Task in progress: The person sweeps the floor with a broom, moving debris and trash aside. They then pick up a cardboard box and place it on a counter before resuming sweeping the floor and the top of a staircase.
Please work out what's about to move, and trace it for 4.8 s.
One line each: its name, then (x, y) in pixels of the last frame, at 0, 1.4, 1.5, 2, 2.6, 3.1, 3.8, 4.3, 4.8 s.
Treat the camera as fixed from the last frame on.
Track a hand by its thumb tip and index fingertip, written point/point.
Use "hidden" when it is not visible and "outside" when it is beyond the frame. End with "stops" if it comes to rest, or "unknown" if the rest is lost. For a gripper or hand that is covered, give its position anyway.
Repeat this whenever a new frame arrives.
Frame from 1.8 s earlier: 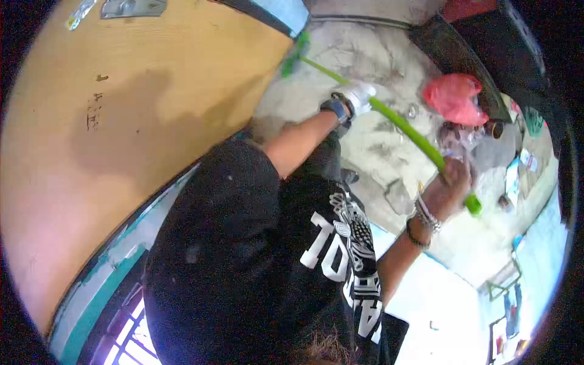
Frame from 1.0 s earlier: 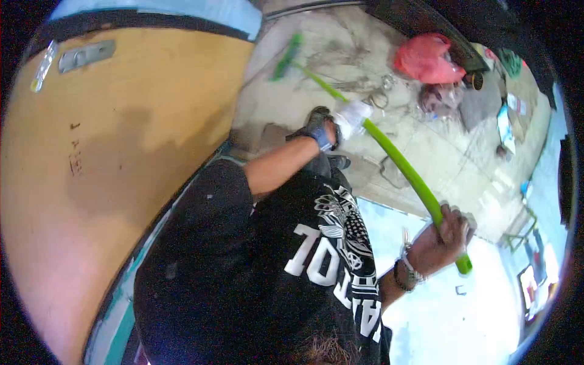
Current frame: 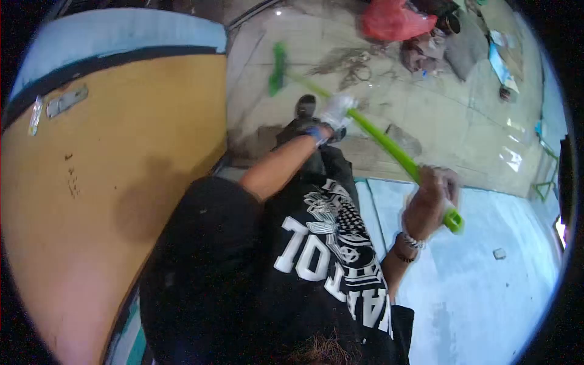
green broom: (342, 107) (345, 30) (378, 52) (363, 58) (401, 151) (414, 123) (404, 131) (404, 82) (399, 74)
left hand: (355, 107)/(350, 108) (354, 61)/(397, 29) unknown
right hand: (434, 176)/(434, 175) (425, 32)/(432, 28) (371, 20)/(379, 14) (344, 75)/(355, 75) (376, 128)/(379, 125) (386, 90)/(387, 88) (380, 98)/(382, 96) (379, 64)/(379, 61) (364, 57)/(369, 59)

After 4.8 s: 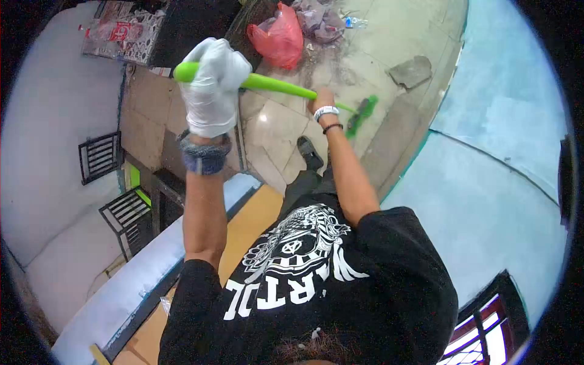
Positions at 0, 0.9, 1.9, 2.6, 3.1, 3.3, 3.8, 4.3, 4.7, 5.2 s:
green broom: (308, 94) (263, 88) (249, 140) (240, 122) (233, 116) (234, 124) (218, 180) (200, 178) (217, 165) (209, 196)
left hand: (213, 43)/(207, 74) (181, 97)/(178, 119) (100, 218)/(129, 226) (130, 176)/(148, 197) (122, 174)/(137, 195) (141, 152)/(150, 174) (199, 275)/(193, 265) (247, 161)/(224, 153) (239, 145)/(237, 146) (230, 165)/(231, 168)
right hand: (307, 98)/(311, 94) (270, 82)/(270, 79) (263, 125)/(266, 115) (243, 111)/(247, 108) (244, 103)/(242, 104) (244, 114)/(245, 112) (234, 171)/(231, 166) (200, 159)/(199, 155) (175, 128)/(188, 131) (175, 214)/(172, 205)

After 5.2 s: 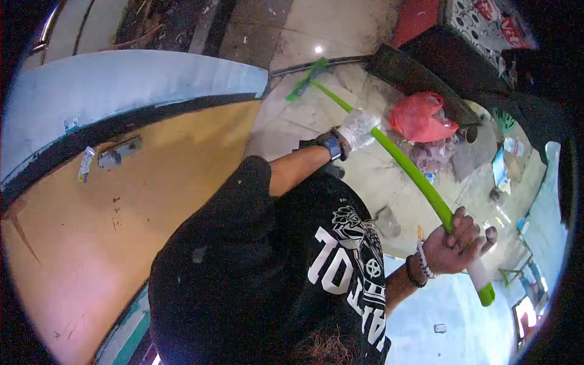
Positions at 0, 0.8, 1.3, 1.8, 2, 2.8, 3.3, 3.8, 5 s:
green broom: (374, 131) (360, 73) (370, 92) (414, 130) (417, 57) outside outside outside outside
left hand: (374, 129)/(370, 129) (353, 81)/(350, 82) (361, 90)/(359, 91) (409, 123)/(403, 111) (406, 78)/(408, 80) outside outside outside outside
right hand: (480, 240)/(484, 229) (430, 113)/(425, 113) (434, 146)/(427, 142) (484, 248)/(471, 242) (477, 155)/(462, 149) outside outside outside outside

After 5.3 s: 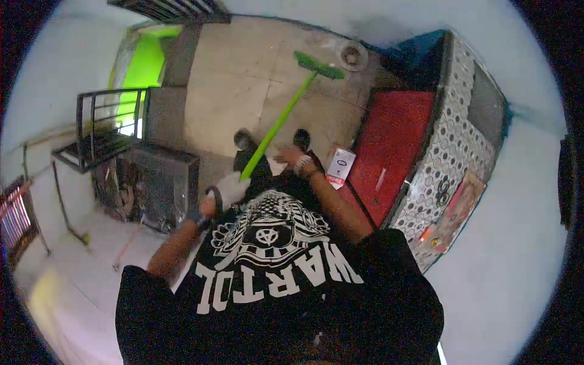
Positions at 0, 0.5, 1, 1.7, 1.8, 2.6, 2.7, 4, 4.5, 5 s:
green broom: (274, 130) (278, 111) (302, 166) (279, 155) (280, 152) (282, 93) (278, 101) (246, 165) (242, 148) (317, 74)
left hand: (247, 178)/(241, 185) (228, 92)/(229, 100) (174, 83)/(176, 85) (168, 53)/(168, 54) (173, 45)/(170, 47) (153, 25)/(153, 28) (154, 28)/(155, 29) (159, 17)/(158, 19) (185, 142)/(209, 144) (321, 81)/(324, 79)
right hand: (278, 152)/(278, 152) (272, 114)/(278, 116) (284, 182)/(285, 185) (253, 173)/(253, 175) (252, 165)/(254, 169) (270, 110)/(272, 118) (264, 123)/(265, 131) (223, 175)/(218, 181) (218, 153)/(222, 153) (279, 154)/(286, 151)

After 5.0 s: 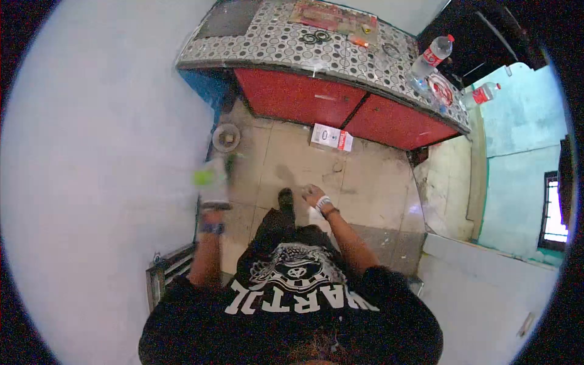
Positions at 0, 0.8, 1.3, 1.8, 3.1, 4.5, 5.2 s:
green broom: (217, 173) (202, 192) (207, 170) (197, 172) (228, 160) (210, 230) (232, 188)
white and red cardboard box: (331, 138) (330, 139) (331, 123) (335, 39) (405, 22) hidden hidden
left hand: (221, 170)/(220, 168) (126, 193)/(123, 190) (152, 169)/(156, 171) (174, 164)/(177, 172) (226, 166)/(215, 161) (170, 264)/(171, 261) (226, 219)/(222, 223)
right hand: (300, 197)/(299, 191) (348, 150)/(348, 146) (326, 151)/(327, 143) (369, 61)/(373, 58) (409, 18)/(412, 14) (348, 261)/(351, 255) (335, 297)/(335, 296)

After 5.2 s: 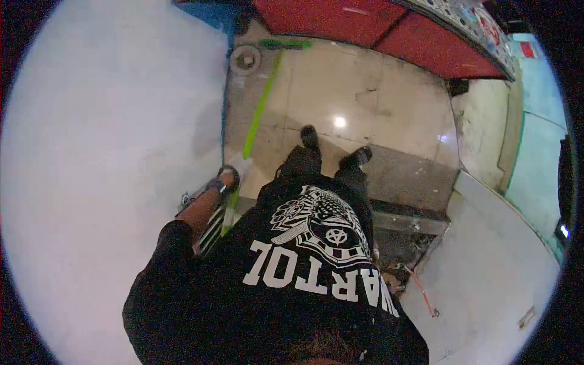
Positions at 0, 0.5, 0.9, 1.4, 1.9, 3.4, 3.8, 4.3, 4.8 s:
green broom: (255, 123) (349, 135) (409, 152) (304, 158) (347, 120) hidden hidden (267, 146) (264, 119)
left hand: (252, 159)/(249, 163) (358, 164)/(354, 167) (406, 168)/(396, 175) (257, 212)/(253, 201) (309, 138)/(301, 137) (257, 93)/(255, 81) (253, 80)/(253, 69) (198, 112)/(200, 106) (199, 123)/(203, 116)
right hand: (369, 234)/(369, 232) (428, 225)/(421, 224) (420, 225)/(417, 221) (405, 232)/(400, 229) (403, 238)/(396, 237) (481, 234)/(486, 215) (476, 241)/(481, 224) (392, 157)/(393, 150) (327, 208)/(327, 207)

